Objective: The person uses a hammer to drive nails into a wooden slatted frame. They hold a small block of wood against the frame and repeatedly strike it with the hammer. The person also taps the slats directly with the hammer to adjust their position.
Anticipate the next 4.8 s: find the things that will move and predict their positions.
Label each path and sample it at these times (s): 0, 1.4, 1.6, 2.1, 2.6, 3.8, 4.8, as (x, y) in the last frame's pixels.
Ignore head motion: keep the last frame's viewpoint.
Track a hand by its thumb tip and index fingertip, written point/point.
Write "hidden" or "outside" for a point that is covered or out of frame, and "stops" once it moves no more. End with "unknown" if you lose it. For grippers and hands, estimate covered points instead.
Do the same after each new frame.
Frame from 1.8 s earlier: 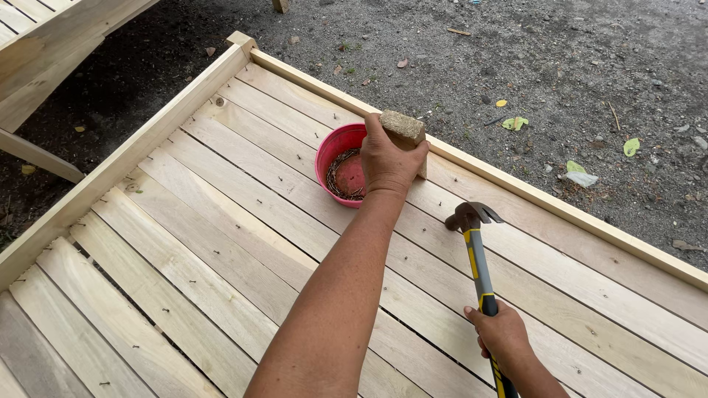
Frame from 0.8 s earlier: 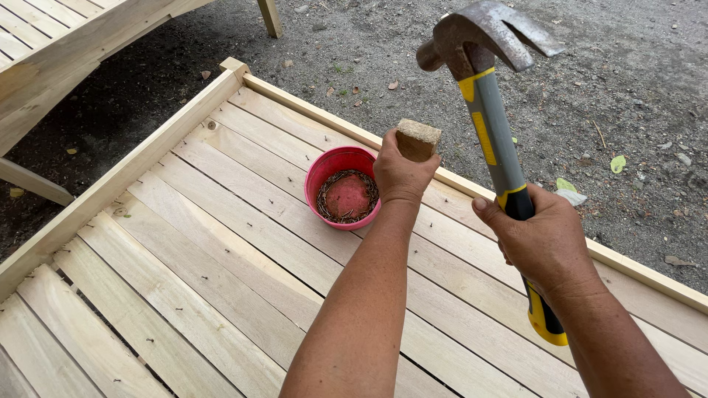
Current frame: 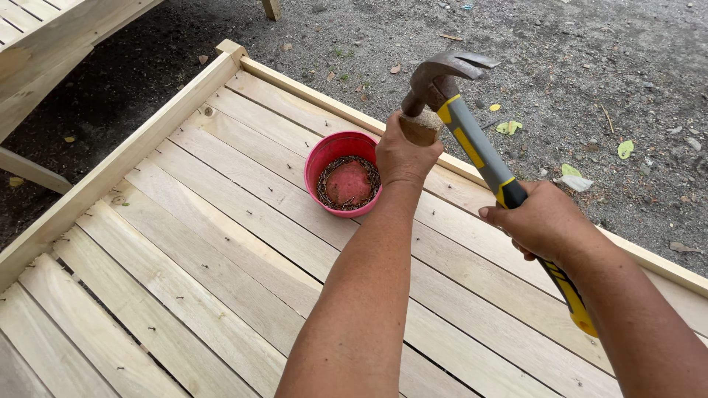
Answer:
claw hammer with grey, yellow and black handle: (492, 171) (496, 177) (503, 161) (496, 173) (503, 184) (501, 181) (515, 206)
wedge-shaped wooden block: (418, 136) (403, 141) (404, 140) (408, 141) (410, 143) (414, 145) (421, 147)
left hand: (440, 140)/(406, 112) (427, 142)/(389, 109) (428, 144)/(390, 111) (432, 145)/(397, 114) (433, 151)/(401, 118) (434, 151)/(403, 116) (438, 157)/(407, 121)
right hand: (476, 217)/(502, 227) (479, 221)/(502, 226) (485, 209)/(511, 219) (476, 216)/(501, 229) (488, 226)/(514, 236) (484, 215)/(506, 223) (492, 235)/(508, 251)

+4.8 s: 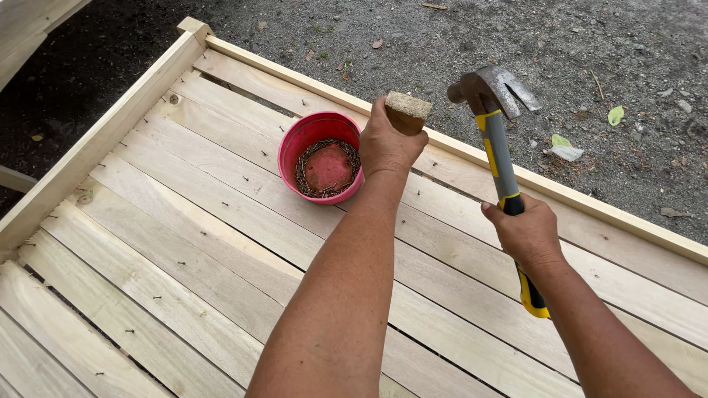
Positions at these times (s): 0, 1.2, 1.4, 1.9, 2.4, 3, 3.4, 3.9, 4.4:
claw hammer with grey, yellow and black handle: (504, 180) (490, 235) (486, 218) (494, 220) (492, 222) (549, 128) (497, 209) (491, 211) (481, 210)
right hand: (482, 212)/(499, 227) (504, 240)/(505, 237) (497, 238)/(500, 231) (509, 233)/(508, 229) (510, 237)/(506, 230) (505, 179)/(522, 183) (480, 230)/(497, 229) (474, 235)/(491, 237) (467, 237)/(484, 240)

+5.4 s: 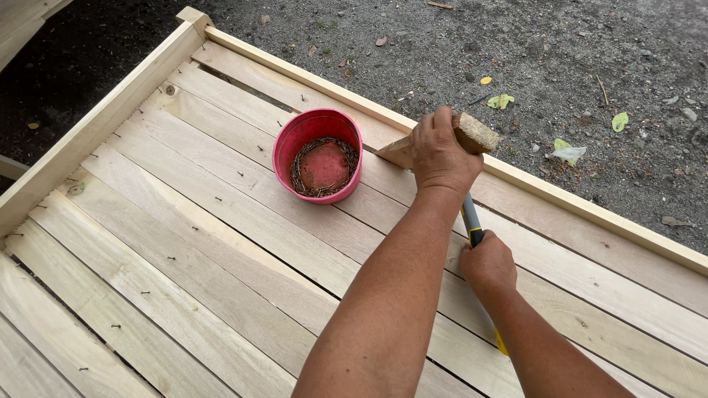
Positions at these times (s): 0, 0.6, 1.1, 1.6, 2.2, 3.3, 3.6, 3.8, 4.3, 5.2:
claw hammer with grey, yellow and black handle: (473, 227) (467, 227) (470, 225) (471, 224) (470, 233) (470, 178) (467, 188) (464, 198) (469, 187) (476, 202)
wedge-shaped wooden block: (442, 142) (429, 129) (383, 88) (380, 125) (370, 136) (377, 141) stops
left hand: (477, 151)/(450, 114) (459, 135)/(429, 96) (401, 60)/(362, 41) (404, 110)/(372, 75) (394, 133)/(354, 94) (399, 150)/(365, 114) (401, 148)/(367, 114) (404, 146)/(371, 112) (405, 147)/(374, 117) (415, 137)/(376, 119)
right hand: (465, 246)/(476, 249) (462, 248)/(474, 249) (464, 248)/(477, 251) (464, 245)/(478, 246) (454, 256)/(470, 251) (441, 225)/(463, 237) (450, 237)/(469, 246) (446, 241)/(472, 252) (454, 238)/(478, 239) (465, 245)/(483, 248)

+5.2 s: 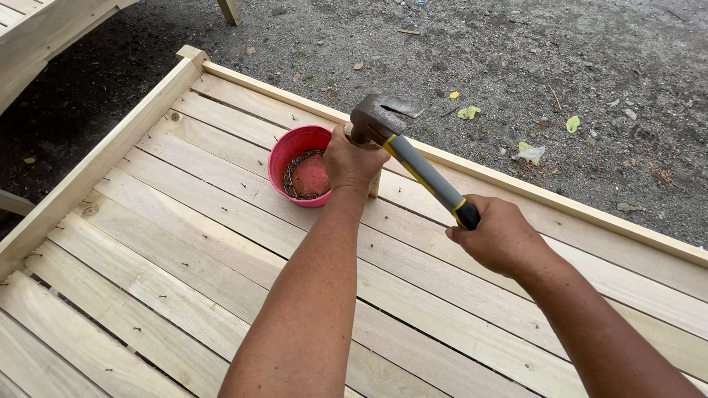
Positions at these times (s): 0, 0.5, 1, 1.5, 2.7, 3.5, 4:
claw hammer with grey, yellow and black handle: (448, 196) (450, 194) (465, 158) (467, 156) (473, 172) (453, 231) (479, 155)
right hand: (442, 233)/(458, 235) (443, 233)/(463, 235) (447, 209)/(467, 212) (446, 202)/(464, 205) (449, 215)/(468, 222) (442, 256)/(454, 251) (447, 195)/(460, 205)

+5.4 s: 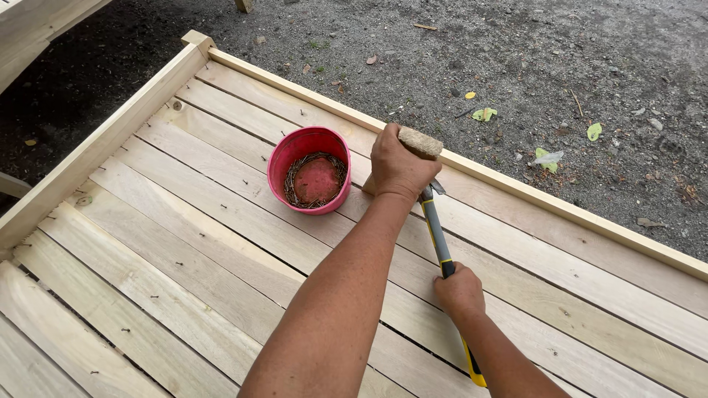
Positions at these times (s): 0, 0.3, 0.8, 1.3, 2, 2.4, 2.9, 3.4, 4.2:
claw hammer with grey, yellow and black handle: (445, 256) (445, 257) (448, 258) (447, 256) (447, 253) (447, 261) (448, 248) (451, 278) (430, 229)
wedge-shaped wooden block: (405, 158) (414, 169) (422, 182) (391, 154) (365, 165) (371, 172) (348, 181) (351, 182) (357, 184)
left hand: (433, 162)/(405, 137) (442, 172)/(414, 137) (458, 191)/(434, 155) (429, 157)/(393, 124) (391, 151)/(357, 115) (398, 175)/(367, 141) (372, 175)/(340, 147) (373, 179)/(342, 148) (381, 176)/(351, 148)
right hand: (436, 278)/(447, 272) (437, 279)/(447, 273) (439, 280)/(448, 276) (440, 277)/(449, 274) (439, 275)/(450, 270) (431, 285)/(443, 286) (430, 276)/(444, 282) (437, 299)/(450, 300) (415, 261)/(431, 266)

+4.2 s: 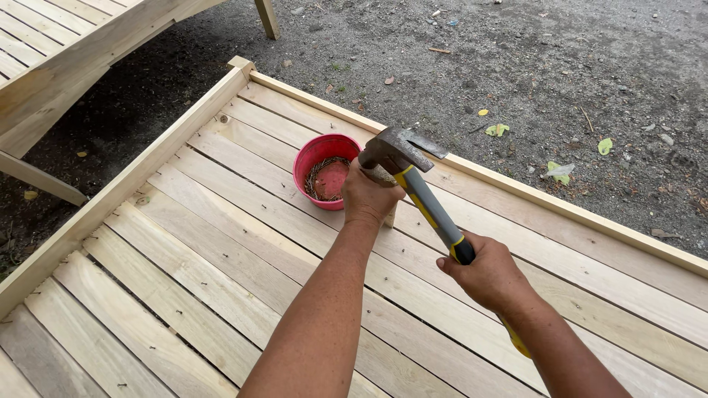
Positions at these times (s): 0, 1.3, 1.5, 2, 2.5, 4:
claw hammer with grey, yellow and black handle: (448, 230) (456, 243) (486, 196) (470, 239) (467, 242) (487, 266)
wedge-shaped wooden block: (379, 190) (384, 188) (388, 183) (391, 179) (391, 182) (397, 181)
left hand: (402, 183)/(375, 158) (408, 181)/(384, 163) (410, 183)/(381, 156) (410, 179)/(390, 162) (412, 181)/(389, 164) (418, 186)/(392, 164)
right hand: (435, 259)/(450, 264) (440, 274)/(458, 284) (456, 240)/(479, 253) (455, 273)/(478, 283) (450, 277)/(468, 284) (467, 294)/(480, 305)

